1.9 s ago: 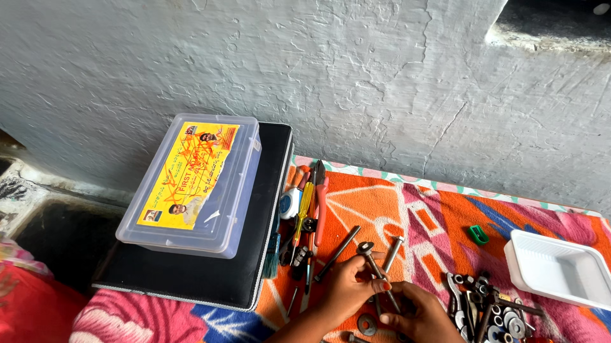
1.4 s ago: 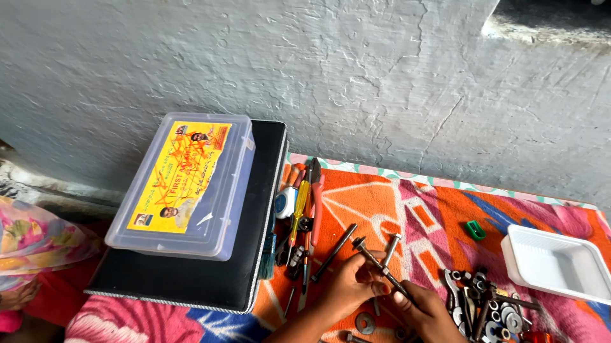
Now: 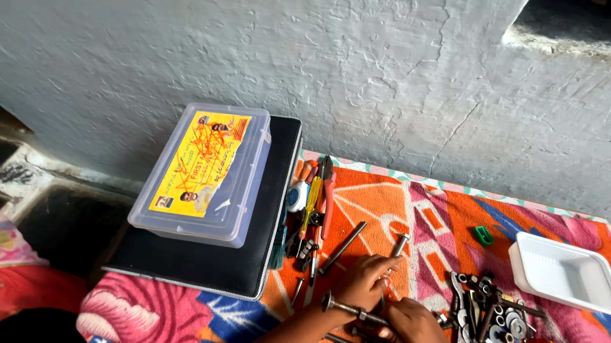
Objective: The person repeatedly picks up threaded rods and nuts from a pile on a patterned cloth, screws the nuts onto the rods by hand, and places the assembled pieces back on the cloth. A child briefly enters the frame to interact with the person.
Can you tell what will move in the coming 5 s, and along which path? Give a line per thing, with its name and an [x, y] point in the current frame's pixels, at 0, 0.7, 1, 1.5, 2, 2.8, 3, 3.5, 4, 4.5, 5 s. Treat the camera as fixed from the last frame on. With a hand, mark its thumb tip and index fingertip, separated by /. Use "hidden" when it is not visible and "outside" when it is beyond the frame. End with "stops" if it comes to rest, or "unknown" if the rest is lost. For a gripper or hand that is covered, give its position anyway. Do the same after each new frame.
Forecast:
long bolt with washer and nut: [357, 313] [374, 282] [389, 268] [403, 257] [430, 325] [376, 275] [389, 262] [417, 252] [371, 283] [406, 254] [365, 290]
left hand: [388, 282]/[400, 259] [389, 290]/[398, 267] [385, 291]/[401, 269] [396, 290]/[402, 267] [389, 278]/[391, 268] [387, 284]/[392, 273] [388, 284]/[389, 278] [388, 281]/[394, 260] [385, 282]/[392, 255] stops
right hand: [377, 331]/[394, 321] [390, 304]/[393, 296] [400, 293]/[402, 296] [414, 282]/[416, 285] [374, 341]/[382, 333] [390, 299]/[399, 301] [401, 289]/[409, 295] [420, 285]/[427, 296] [387, 308]/[402, 310] [415, 277]/[422, 291] [383, 307]/[398, 308]

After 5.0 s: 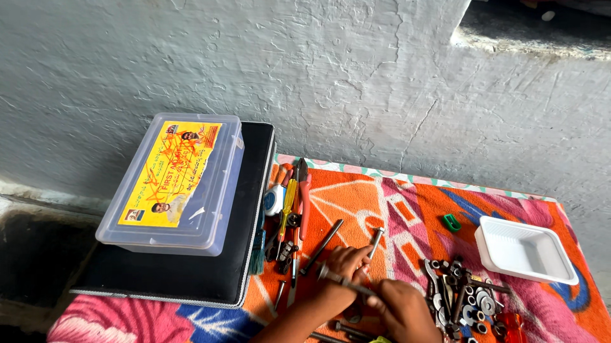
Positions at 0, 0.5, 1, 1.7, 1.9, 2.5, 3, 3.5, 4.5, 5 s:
long bolt with washer and nut: [349, 285] [375, 252] [375, 251] [357, 272] [384, 243] [342, 298] [372, 251] [340, 326] [350, 282] [370, 263]
left hand: [363, 269]/[369, 248] [369, 271]/[369, 264] [370, 270]/[370, 263] [360, 265]/[372, 237] [369, 269]/[378, 244] [357, 268]/[366, 234] [360, 269]/[369, 256] [361, 270]/[367, 237] [365, 269]/[379, 248] [359, 262]/[371, 250]
right hand: [368, 299]/[382, 299] [387, 273]/[396, 282] [387, 274]/[394, 282] [376, 287]/[383, 292] [395, 267]/[400, 278] [365, 307]/[379, 311] [391, 271]/[395, 284] [369, 326]/[371, 315] [378, 291]/[378, 303] [395, 278]/[393, 300]

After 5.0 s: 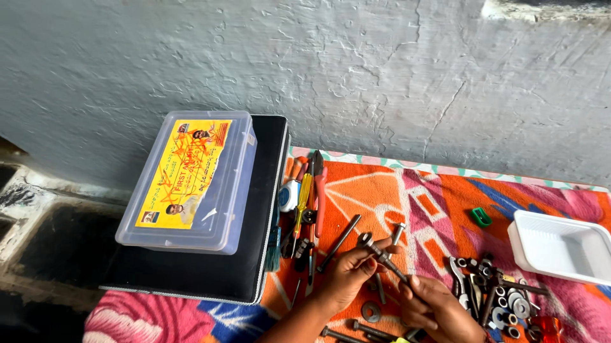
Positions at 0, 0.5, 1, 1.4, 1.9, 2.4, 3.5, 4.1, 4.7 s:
long bolt with washer and nut: [387, 261] [378, 265] [395, 247] [378, 264] [391, 253] [388, 258] [383, 264] [388, 257] [383, 262]
left hand: [374, 261]/[388, 247] [379, 268]/[376, 259] [381, 256]/[386, 242] [377, 256]/[386, 234] [383, 265]/[394, 243] [384, 262]/[380, 258] [379, 266]/[382, 259] [382, 262]/[393, 245] [377, 264]/[378, 260]
right hand: [414, 277]/[411, 300] [398, 292]/[401, 287] [411, 274]/[405, 284] [395, 289]/[400, 292] [413, 275]/[410, 279] [408, 283]/[404, 287] [402, 286]/[408, 276] [409, 279]/[411, 280] [398, 281]/[403, 275]

